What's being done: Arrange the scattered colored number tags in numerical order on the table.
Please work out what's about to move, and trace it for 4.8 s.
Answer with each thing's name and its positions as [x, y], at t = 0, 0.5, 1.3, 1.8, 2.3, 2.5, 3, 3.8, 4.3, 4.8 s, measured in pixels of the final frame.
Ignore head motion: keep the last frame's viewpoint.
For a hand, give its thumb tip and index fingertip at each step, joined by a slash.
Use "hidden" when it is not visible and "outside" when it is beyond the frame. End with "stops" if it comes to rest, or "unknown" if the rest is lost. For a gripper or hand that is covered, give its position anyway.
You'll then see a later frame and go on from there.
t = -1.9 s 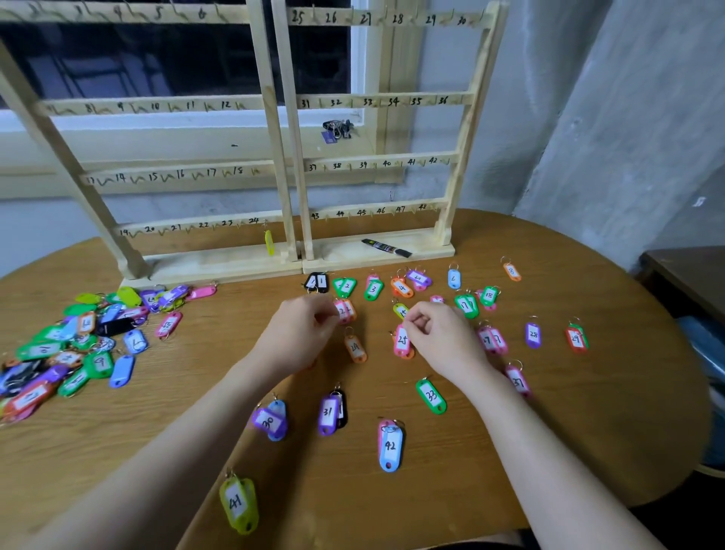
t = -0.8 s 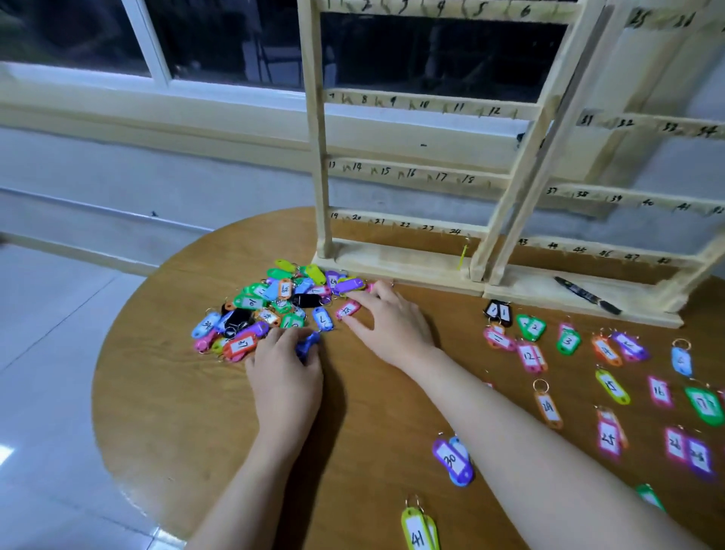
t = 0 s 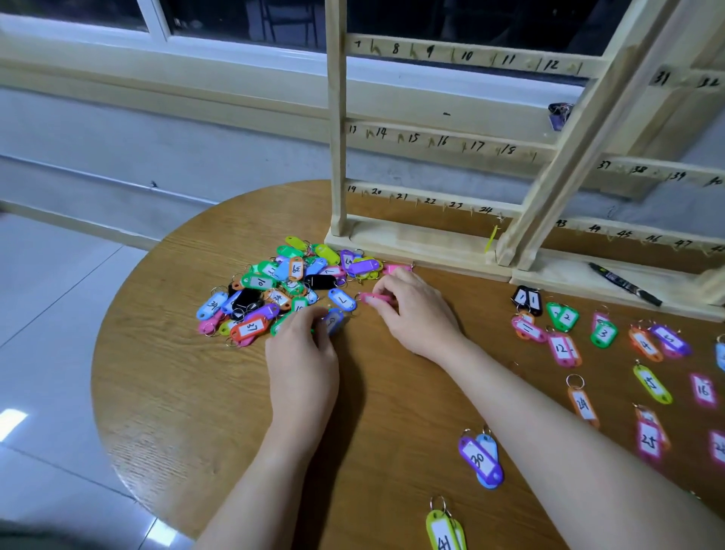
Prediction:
pink number tag 35: [375, 298] [377, 287] [406, 300] [631, 363] outside outside outside outside outside outside
blue number tag 9: [333, 321] [322, 311] [358, 330] [562, 373] [680, 415] outside outside outside outside outside
left hand: [319, 321]/[324, 311] [321, 314]/[324, 315] [343, 318]/[348, 313] [522, 343]/[531, 354] [646, 392]/[657, 392] [696, 372]/[693, 371] outside outside outside [688, 419]/[690, 431]
right hand: [367, 296]/[380, 302] [385, 282]/[378, 283] [414, 300]/[410, 319] [639, 360]/[634, 374] outside outside outside outside outside outside

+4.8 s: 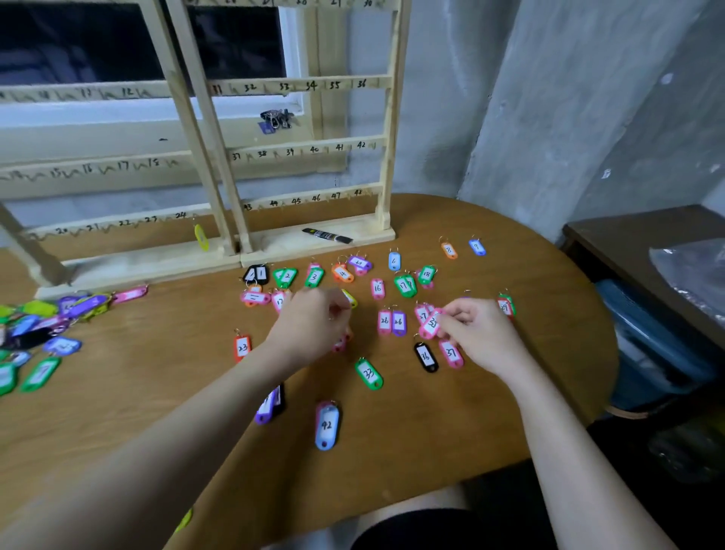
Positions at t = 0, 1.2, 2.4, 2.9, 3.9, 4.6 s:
pink number tag 35: [432, 324] [403, 362] stops
blue number tag 7: [62, 346] [62, 346] [61, 330] [74, 340] [315, 284] [424, 250]
green number tag 9: [41, 373] hidden [1, 383] outside [216, 283] [369, 242]
left hand: [341, 312]/[348, 319] [60, 386]/[52, 381] [26, 373]/[15, 374] outside [216, 284]/[218, 264] [370, 234]/[374, 226]
right hand: [438, 318]/[436, 326] [203, 322]/[198, 329] [82, 339]/[79, 339] [91, 335]/[85, 335] [320, 274]/[314, 274] [425, 239]/[422, 240]

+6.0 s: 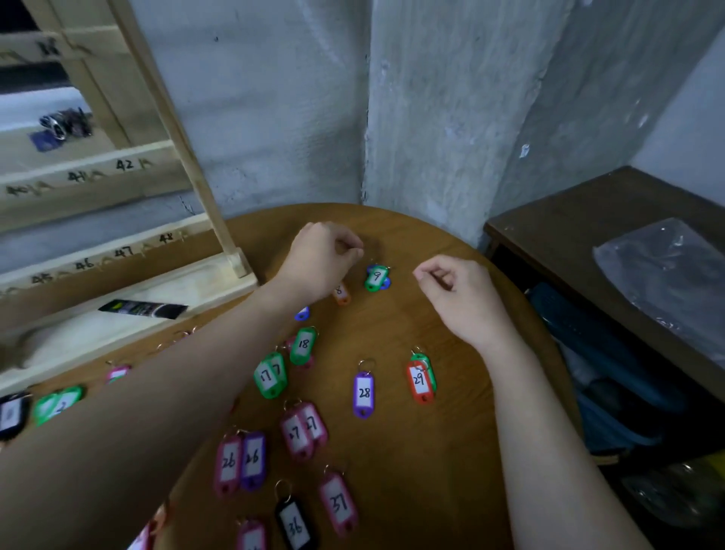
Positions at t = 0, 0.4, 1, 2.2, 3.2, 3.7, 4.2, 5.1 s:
left hand: [360, 250]/[362, 249] [190, 307]/[195, 306] outside outside outside outside outside [8, 549]/outside
right hand: [418, 273]/[412, 278] [327, 288]/[324, 284] outside outside outside outside outside outside

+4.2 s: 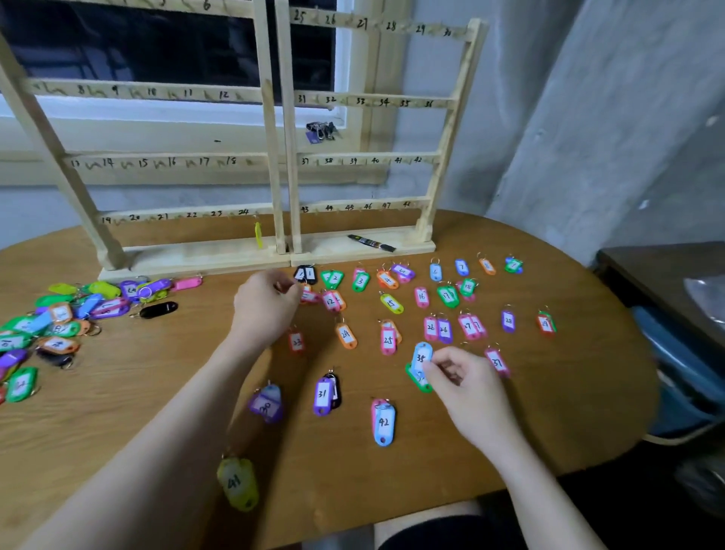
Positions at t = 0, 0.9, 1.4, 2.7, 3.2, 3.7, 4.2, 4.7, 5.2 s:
light blue number tag 35: [420, 361] [467, 362] [448, 375] stops
black number tag 28: [157, 310] [157, 310] [157, 310] [169, 320] [166, 318] [173, 307] stops
orange number tag 34: [60, 345] [60, 345] [60, 345] hidden hidden [72, 314] [91, 318] [97, 323] [85, 321]
left hand: [298, 283]/[298, 290] [360, 313]/[364, 316] [325, 326]/[332, 326] [89, 334]/[72, 322] [71, 331]/[70, 331] [90, 323]/[97, 319] [101, 327]/[88, 314] [94, 329]/[90, 330] [70, 330]/[84, 313]
right hand: [424, 365]/[423, 374] [475, 364]/[472, 364] [449, 350]/[448, 354] [146, 319]/[165, 314] [148, 313]/[170, 315] [170, 299]/[171, 309] [168, 309]/[174, 312] stops

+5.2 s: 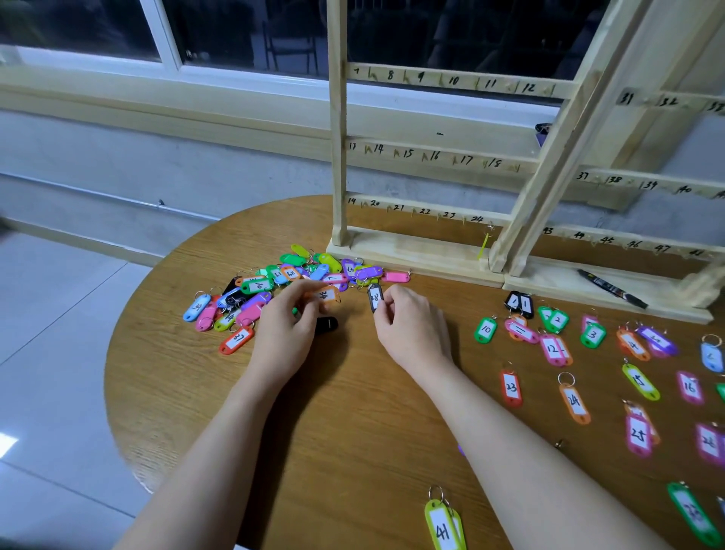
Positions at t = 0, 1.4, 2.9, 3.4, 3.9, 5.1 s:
black number tag 28: [375, 298] outside outside outside outside outside
orange number tag 34: [328, 296] [685, 433] outside outside outside hidden
left hand: [312, 298]/[326, 287] [629, 406]/[622, 421] [694, 491]/[681, 487] outside outside [327, 336]/[321, 316]
right hand: [383, 299]/[385, 308] outside outside outside outside [410, 311]/[411, 312]

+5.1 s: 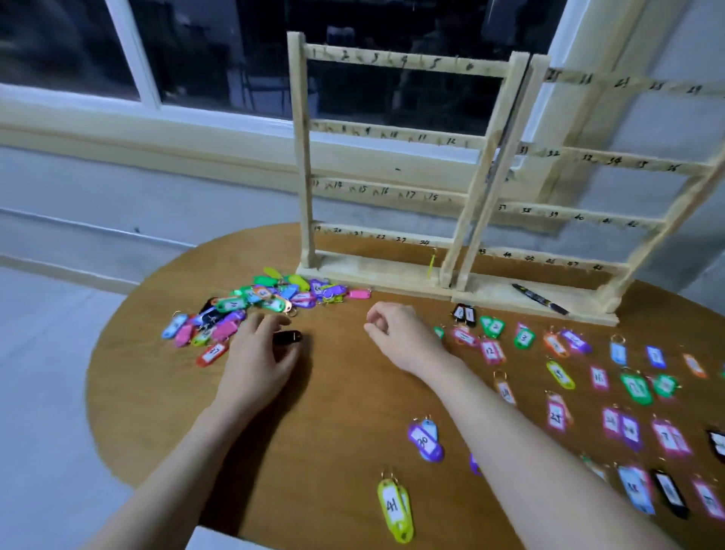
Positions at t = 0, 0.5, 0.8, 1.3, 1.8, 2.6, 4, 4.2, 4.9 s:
black number tag 39: [287, 337] [278, 330] [276, 309] [323, 278] [325, 283] [323, 290] outside outside outside
pink number tag 38: [359, 294] [354, 297] [351, 295] [358, 284] [361, 288] [357, 302] outside outside outside
left hand: [294, 347]/[288, 329] [288, 335]/[282, 332] [285, 318]/[277, 333] [328, 287]/[330, 276] [331, 294]/[333, 281] [319, 293]/[334, 286] [658, 461]/[678, 464] [721, 483]/outside outside
right hand: [367, 322]/[368, 323] [354, 296]/[357, 299] [357, 296]/[359, 304] [364, 287]/[359, 284] [366, 292]/[360, 285] [366, 293]/[350, 288] outside outside outside

